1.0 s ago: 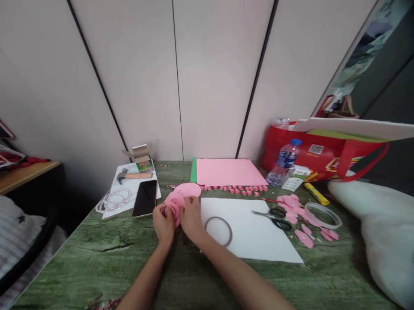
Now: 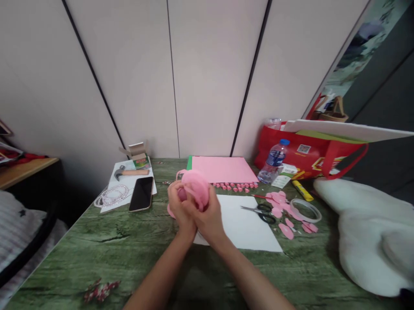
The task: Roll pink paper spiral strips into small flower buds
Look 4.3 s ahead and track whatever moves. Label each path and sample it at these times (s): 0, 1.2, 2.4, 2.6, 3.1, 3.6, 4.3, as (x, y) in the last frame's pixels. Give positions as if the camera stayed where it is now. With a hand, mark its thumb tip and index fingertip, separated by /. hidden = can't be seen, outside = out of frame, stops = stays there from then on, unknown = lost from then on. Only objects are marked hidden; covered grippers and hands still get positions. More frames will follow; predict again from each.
pile of pink paper spirals: (193, 189) (252, 209) (231, 225) (225, 231) (228, 236) stops
pink paper spiral strip: hidden hidden hidden hidden hidden (236, 228) (218, 202)
thin tape roll: (208, 224) (208, 224) (167, 229) (170, 227) stops
white paper sheet: (236, 222) (236, 222) (231, 223) (230, 228) (228, 232) stops
black-handled scissors: (260, 212) (260, 212) (260, 212) (260, 212) (252, 216) (273, 221) (273, 221)
left hand: (188, 188)/(185, 187) (204, 200)/(195, 202) (190, 228)/(193, 217) (200, 232)/(203, 225) (203, 233)/(204, 229) (238, 224)/(233, 230) (213, 206)/(210, 201)
right hand: (186, 202)/(196, 189) (259, 200)/(253, 198) (240, 223)/(240, 209) (234, 231)/(234, 215) (256, 222)/(250, 214) (248, 231)/(242, 225) (228, 206)/(226, 202)

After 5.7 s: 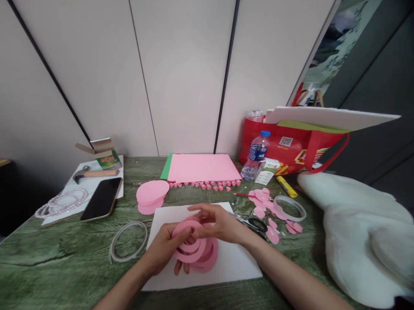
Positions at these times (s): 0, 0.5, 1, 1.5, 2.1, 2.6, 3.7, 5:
pink paper spiral strip: (190, 240) (201, 198) (189, 214) (194, 245) (189, 241) (200, 228) (198, 230) (205, 244)
left hand: (193, 232)/(196, 245) (183, 215)/(193, 215) (180, 216)/(186, 210) (193, 227)/(198, 227) (187, 220)/(193, 219) (199, 210)/(202, 214) (200, 205)/(199, 210) (200, 225)/(201, 228)
right hand: (195, 236)/(188, 210) (209, 198)/(207, 195) (192, 222)/(195, 210) (199, 229)/(198, 227) (199, 212)/(193, 218) (207, 205)/(202, 205) (205, 209)/(202, 205) (210, 225)/(206, 226)

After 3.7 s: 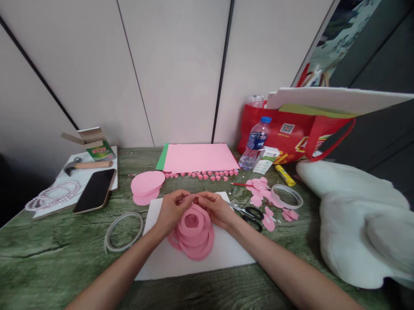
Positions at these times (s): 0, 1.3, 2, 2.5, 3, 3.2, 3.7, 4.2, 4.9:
pink paper spiral strip: (192, 221) (199, 235) (201, 237) (202, 237) (202, 237) (203, 237) (204, 240) (202, 243) (197, 253)
left hand: (195, 196)/(194, 201) (194, 216)/(195, 219) (194, 217)/(195, 220) (196, 218)/(197, 221) (199, 220)/(199, 224) (198, 221)/(200, 224) (202, 226)/(206, 232) (203, 229)/(210, 241) (209, 250)/(214, 257)
right hand: (200, 200)/(196, 196) (205, 216)/(201, 217) (207, 216)/(203, 208) (207, 216)/(205, 204) (205, 222)/(205, 205) (204, 222)/(205, 205) (201, 231)/(203, 209) (199, 239)/(200, 209) (195, 275)/(193, 215)

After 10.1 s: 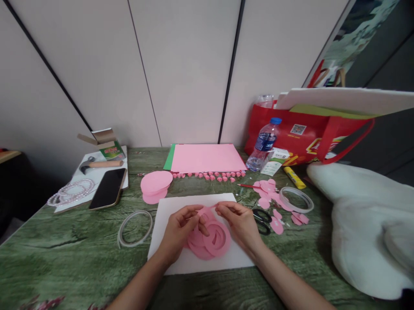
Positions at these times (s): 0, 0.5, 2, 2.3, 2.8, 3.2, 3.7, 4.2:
pink paper spiral strip: (215, 233) (215, 234) (215, 236) (216, 237) (214, 237) (208, 228) (221, 234) (221, 234)
left hand: (200, 216)/(204, 208) (201, 216)/(205, 209) (203, 217)/(206, 208) (202, 216)/(206, 210) (202, 216)/(205, 210) (186, 196)/(188, 193) (184, 173)/(183, 173) (186, 169)/(185, 164)

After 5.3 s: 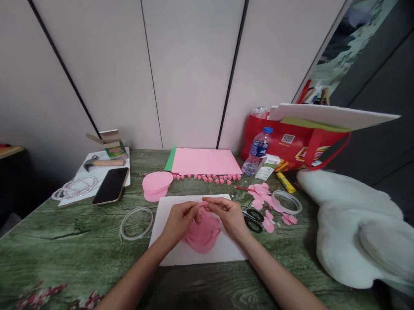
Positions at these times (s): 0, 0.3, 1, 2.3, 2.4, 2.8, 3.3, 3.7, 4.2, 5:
pink paper spiral strip: (207, 225) (213, 232) (210, 237) (208, 237) (209, 238) (214, 231) (218, 228) stops
left hand: (203, 205)/(206, 216) (204, 207)/(208, 215) (201, 210)/(206, 211) (203, 212)/(208, 211) stops
right hand: (209, 205)/(207, 200) (212, 206)/(210, 202) (211, 208)/(208, 202) (212, 207)/(212, 204) (212, 207)/(213, 205) (213, 205)/(212, 201) (213, 206)/(214, 204) (214, 206)/(211, 201) (212, 207)/(214, 205) (213, 206)/(214, 203)

